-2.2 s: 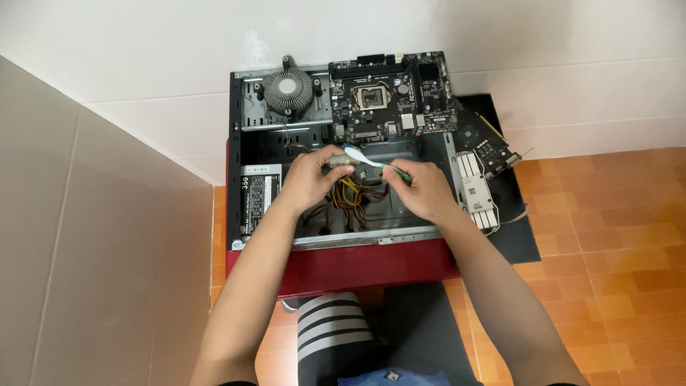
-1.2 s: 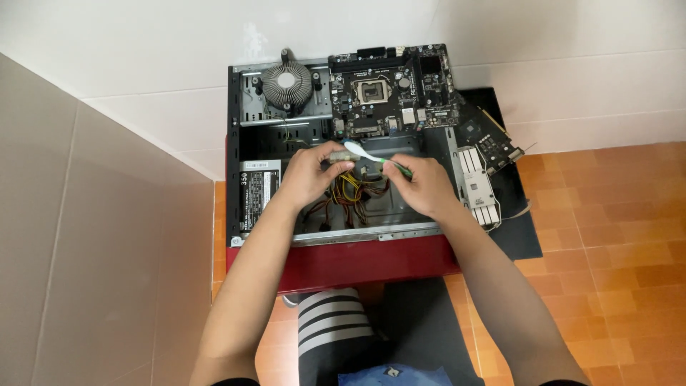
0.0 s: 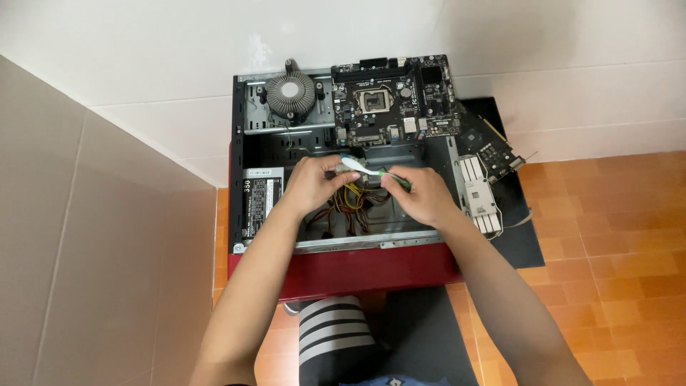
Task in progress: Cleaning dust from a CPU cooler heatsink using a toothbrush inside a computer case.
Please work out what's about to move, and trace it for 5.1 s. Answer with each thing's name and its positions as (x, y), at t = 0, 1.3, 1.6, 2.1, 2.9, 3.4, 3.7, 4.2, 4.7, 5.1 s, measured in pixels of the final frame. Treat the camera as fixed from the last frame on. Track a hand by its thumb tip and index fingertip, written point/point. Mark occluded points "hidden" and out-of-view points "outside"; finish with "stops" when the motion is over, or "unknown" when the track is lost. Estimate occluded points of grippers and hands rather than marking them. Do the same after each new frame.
left hand: (357, 177)/(353, 166) (353, 174)/(351, 165) (353, 175)/(354, 161) (349, 169)/(357, 151) (348, 168)/(365, 144) (351, 169)/(357, 139) (359, 179)/(360, 141) (361, 182)/(353, 139) stops

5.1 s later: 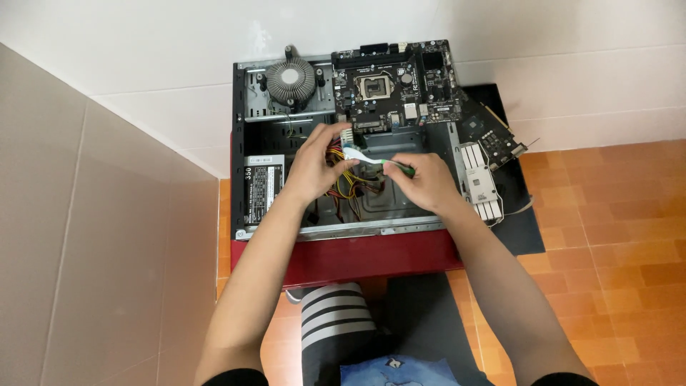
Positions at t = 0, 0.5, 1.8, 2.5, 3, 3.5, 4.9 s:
left hand: (356, 165)/(352, 126) (357, 164)/(351, 125) (355, 167)/(350, 128) (355, 161)/(347, 124) (347, 149)/(351, 120) (338, 143)/(348, 143) (337, 141)/(344, 146)

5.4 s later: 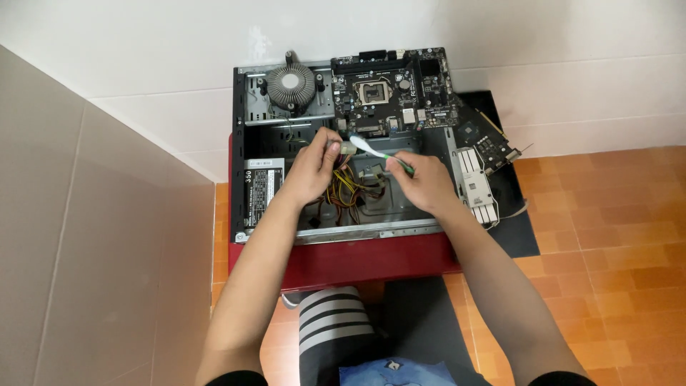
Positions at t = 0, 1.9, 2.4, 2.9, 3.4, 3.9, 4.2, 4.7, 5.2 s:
green and white toothbrush: (382, 155) hidden hidden hidden (412, 118) (391, 149) (383, 158) (372, 155) (373, 170)
white power connector with coloured wires: (343, 148) (351, 159) (351, 161) (349, 158) (348, 164) (346, 161) (343, 158) (339, 151) (340, 150)
left hand: (336, 144)/(341, 145) (340, 156)/(348, 158) (338, 158)/(348, 159) (338, 157)/(347, 157) (345, 173)/(348, 164) (341, 168)/(347, 162) (336, 162)/(346, 157) (330, 153)/(339, 151) (331, 152)/(340, 147)

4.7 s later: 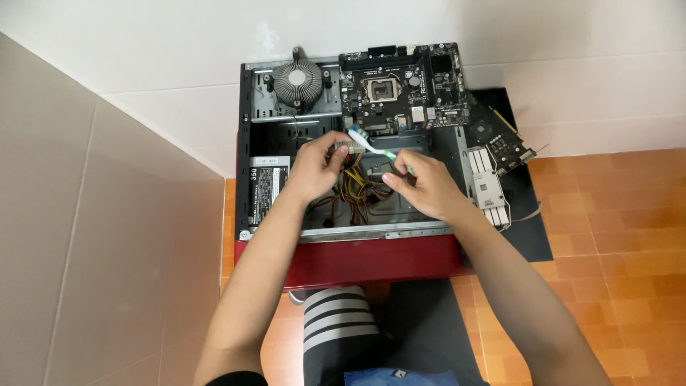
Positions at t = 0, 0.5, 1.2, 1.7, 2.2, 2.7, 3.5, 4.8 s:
green and white toothbrush: (383, 152) (383, 167) (385, 160) stops
left hand: (341, 149)/(350, 147) (341, 148)/(350, 143) (344, 148)/(354, 144) (347, 151)/(354, 147) (346, 149)/(356, 146) (347, 147)/(355, 144) (346, 150)/(354, 148) (350, 153)/(351, 128)
right hand: (386, 177)/(404, 179) (392, 168)/(401, 181) stops

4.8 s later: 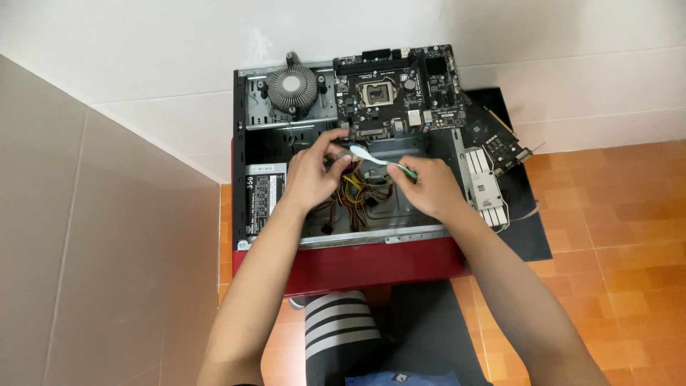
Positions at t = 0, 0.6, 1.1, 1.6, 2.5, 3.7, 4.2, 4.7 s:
left hand: (347, 160)/(347, 135) (348, 161)/(350, 154) (342, 157)/(346, 151) (340, 153)/(342, 143) (338, 149)/(342, 137) (341, 153)/(343, 141) stops

